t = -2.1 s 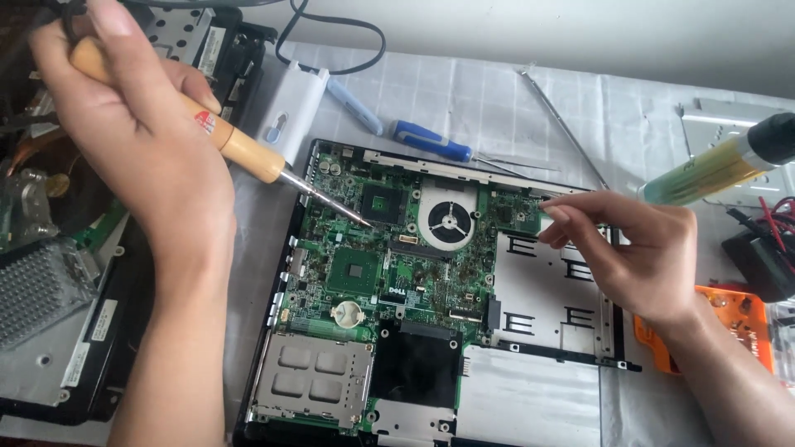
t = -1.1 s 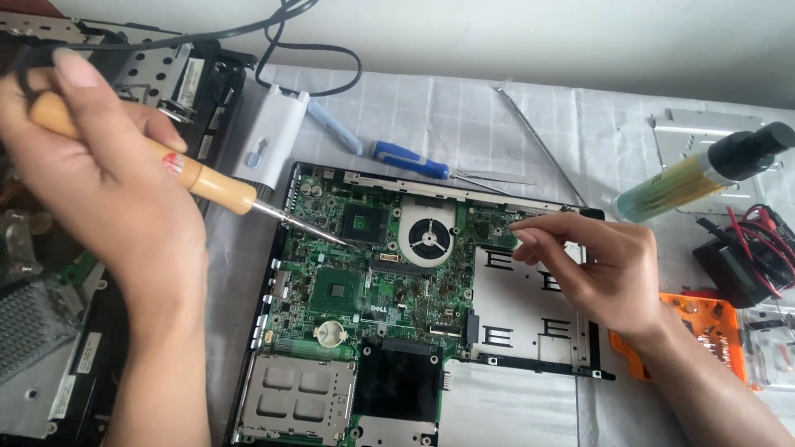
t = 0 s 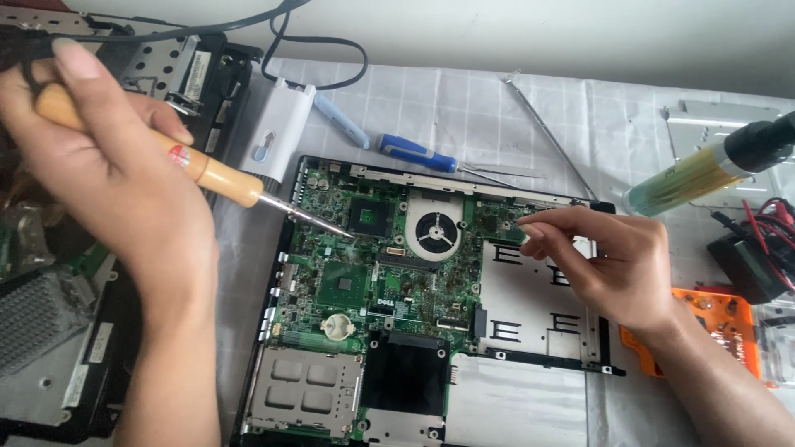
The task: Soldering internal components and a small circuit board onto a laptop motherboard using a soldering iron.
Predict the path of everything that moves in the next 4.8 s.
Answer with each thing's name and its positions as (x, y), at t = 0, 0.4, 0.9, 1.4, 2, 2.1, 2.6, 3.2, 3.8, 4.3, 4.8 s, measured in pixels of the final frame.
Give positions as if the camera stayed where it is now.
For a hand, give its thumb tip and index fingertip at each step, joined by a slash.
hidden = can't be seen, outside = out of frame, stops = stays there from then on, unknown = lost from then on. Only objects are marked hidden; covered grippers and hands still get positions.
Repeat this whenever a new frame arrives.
left hand: (67, 60)/(88, 86) (67, 62)/(94, 81) (58, 59)/(78, 91) (53, 59)/(69, 82) (82, 52)/(101, 85) (82, 51)/(104, 86) (86, 55)/(109, 87) (82, 53)/(104, 82) (87, 54)/(107, 77) (89, 52)/(108, 82) (56, 49)/(76, 81)

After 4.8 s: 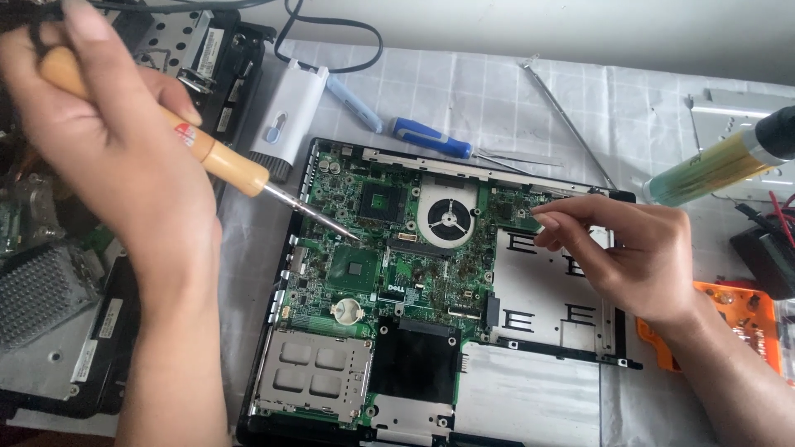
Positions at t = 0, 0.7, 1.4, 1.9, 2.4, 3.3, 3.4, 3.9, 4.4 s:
wooden-handled soldering iron: (219, 159) (217, 161) (207, 163) (213, 161) (293, 181) (493, 100) (520, 107) (516, 158) (508, 185)
left hand: (77, 21)/(96, 57) (68, 23)/(74, 8) (52, 12)/(65, 35) (67, 17)/(85, 43) (221, 51)/(284, 32) (135, 14)/(220, 29) (90, 8)/(189, 24) (87, 7)/(164, 30) (129, 17)/(171, 30)
right hand: (550, 221)/(543, 211) (550, 224)/(543, 214) (551, 221)/(543, 214) (548, 225)/(541, 215) (528, 209)/(494, 194) (511, 88)/(512, 111) (530, 98)/(527, 91) (527, 148)/(524, 149) (517, 175)/(531, 173)

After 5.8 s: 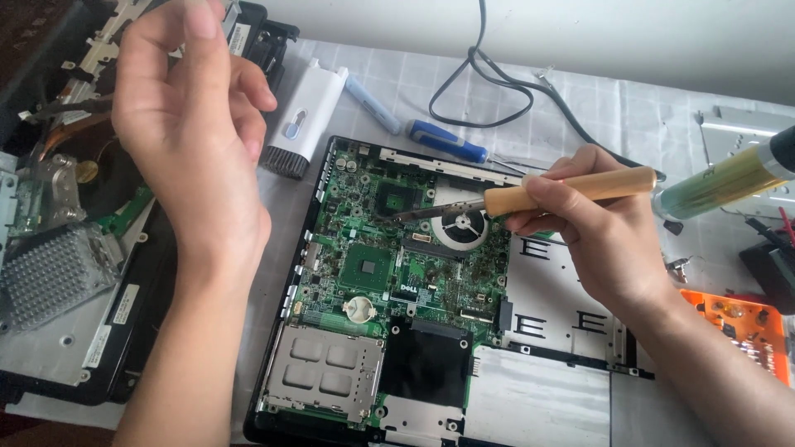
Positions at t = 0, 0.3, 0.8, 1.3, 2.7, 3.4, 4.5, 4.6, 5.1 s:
wooden-handled soldering iron: (522, 197) (529, 198) (530, 198) (538, 196) (526, 201) (516, 207) (509, 206) stops
small piece of solder wire: (232, 6) (233, 6) (232, 6) (232, 4) (227, 4) outside stops
right hand: (533, 185)/(549, 191) (541, 184)/(560, 190) (540, 184)/(555, 189) (551, 182)/(571, 188) (537, 188)/(556, 194) (530, 195)/(550, 202) (519, 201)/(541, 199) stops

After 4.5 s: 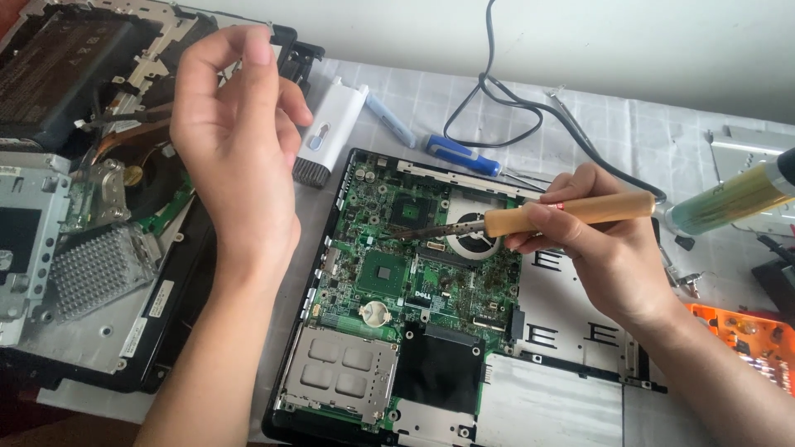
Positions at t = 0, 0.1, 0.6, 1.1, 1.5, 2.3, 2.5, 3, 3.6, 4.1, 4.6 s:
wooden-handled soldering iron: (522, 219) (522, 219) (524, 222) (530, 220) (541, 220) (542, 220) (543, 219) (538, 218) (540, 218) (539, 219) (532, 202)
left hand: (266, 47)/(268, 48) (266, 50)/(268, 51) (266, 50)/(269, 54) (271, 51)/(273, 52) (270, 51)/(271, 54) (261, 45)/(262, 48) (248, 41)/(250, 45) (257, 43)/(258, 46) (262, 45)/(265, 46) (261, 47)/(263, 44) (264, 56)/(266, 55)
right hand: (531, 213)/(553, 212) (531, 215)/(554, 211) (534, 215)/(555, 215) (542, 210)/(564, 215) (552, 209)/(576, 218) (554, 208)/(578, 218) (557, 207)/(577, 217) (552, 207)/(572, 215) (551, 206)/(576, 215) (553, 208)/(577, 218) (546, 189)/(563, 193)

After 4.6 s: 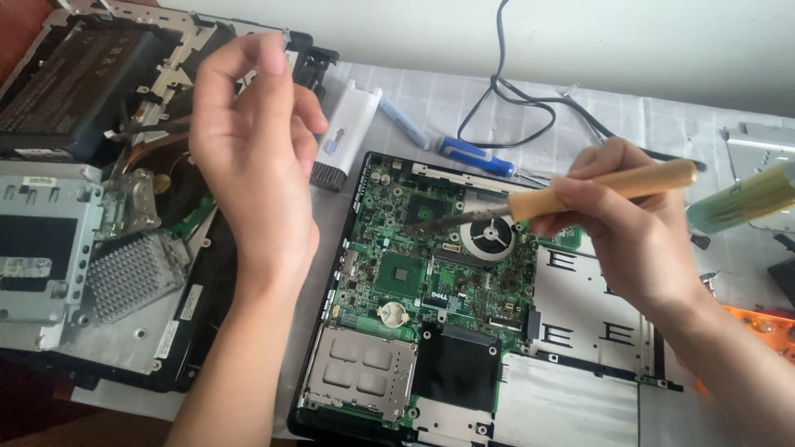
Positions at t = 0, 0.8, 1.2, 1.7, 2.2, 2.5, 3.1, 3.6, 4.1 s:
wooden-handled soldering iron: (547, 200) (515, 201) (515, 204) (518, 208) (516, 218) (509, 254) (515, 225) (518, 232) (519, 246)
right hand: (561, 187)/(578, 191) (530, 190)/(540, 193) (529, 192)/(541, 195) (533, 199)/(550, 202) (531, 210)/(555, 209) (525, 259)/(543, 263) (534, 223)/(553, 226) (531, 227)/(558, 229) (537, 242)/(556, 239)

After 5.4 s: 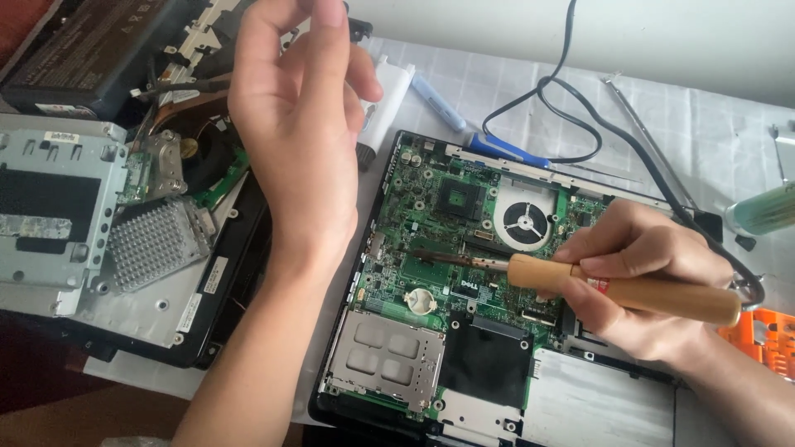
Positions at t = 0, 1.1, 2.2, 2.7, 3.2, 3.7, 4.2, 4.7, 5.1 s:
wooden-handled soldering iron: (555, 278) (564, 252) (554, 254) (552, 253) (551, 256) (551, 259) (555, 256) stops
left hand: (333, 14)/(340, 6) (330, 7)/(334, 5) (336, 11)/(336, 8) (332, 12)/(338, 10) (336, 11)/(342, 10) (352, 20)/(378, 85) (352, 30)/(365, 127) stops
right hand: (566, 282)/(601, 279) (584, 254)/(610, 249) (570, 260)/(593, 254) (565, 254)/(598, 254) (568, 258)/(594, 256) (567, 262)/(595, 257) (570, 259)/(602, 254) (582, 248)/(604, 245) (572, 254)/(600, 249)

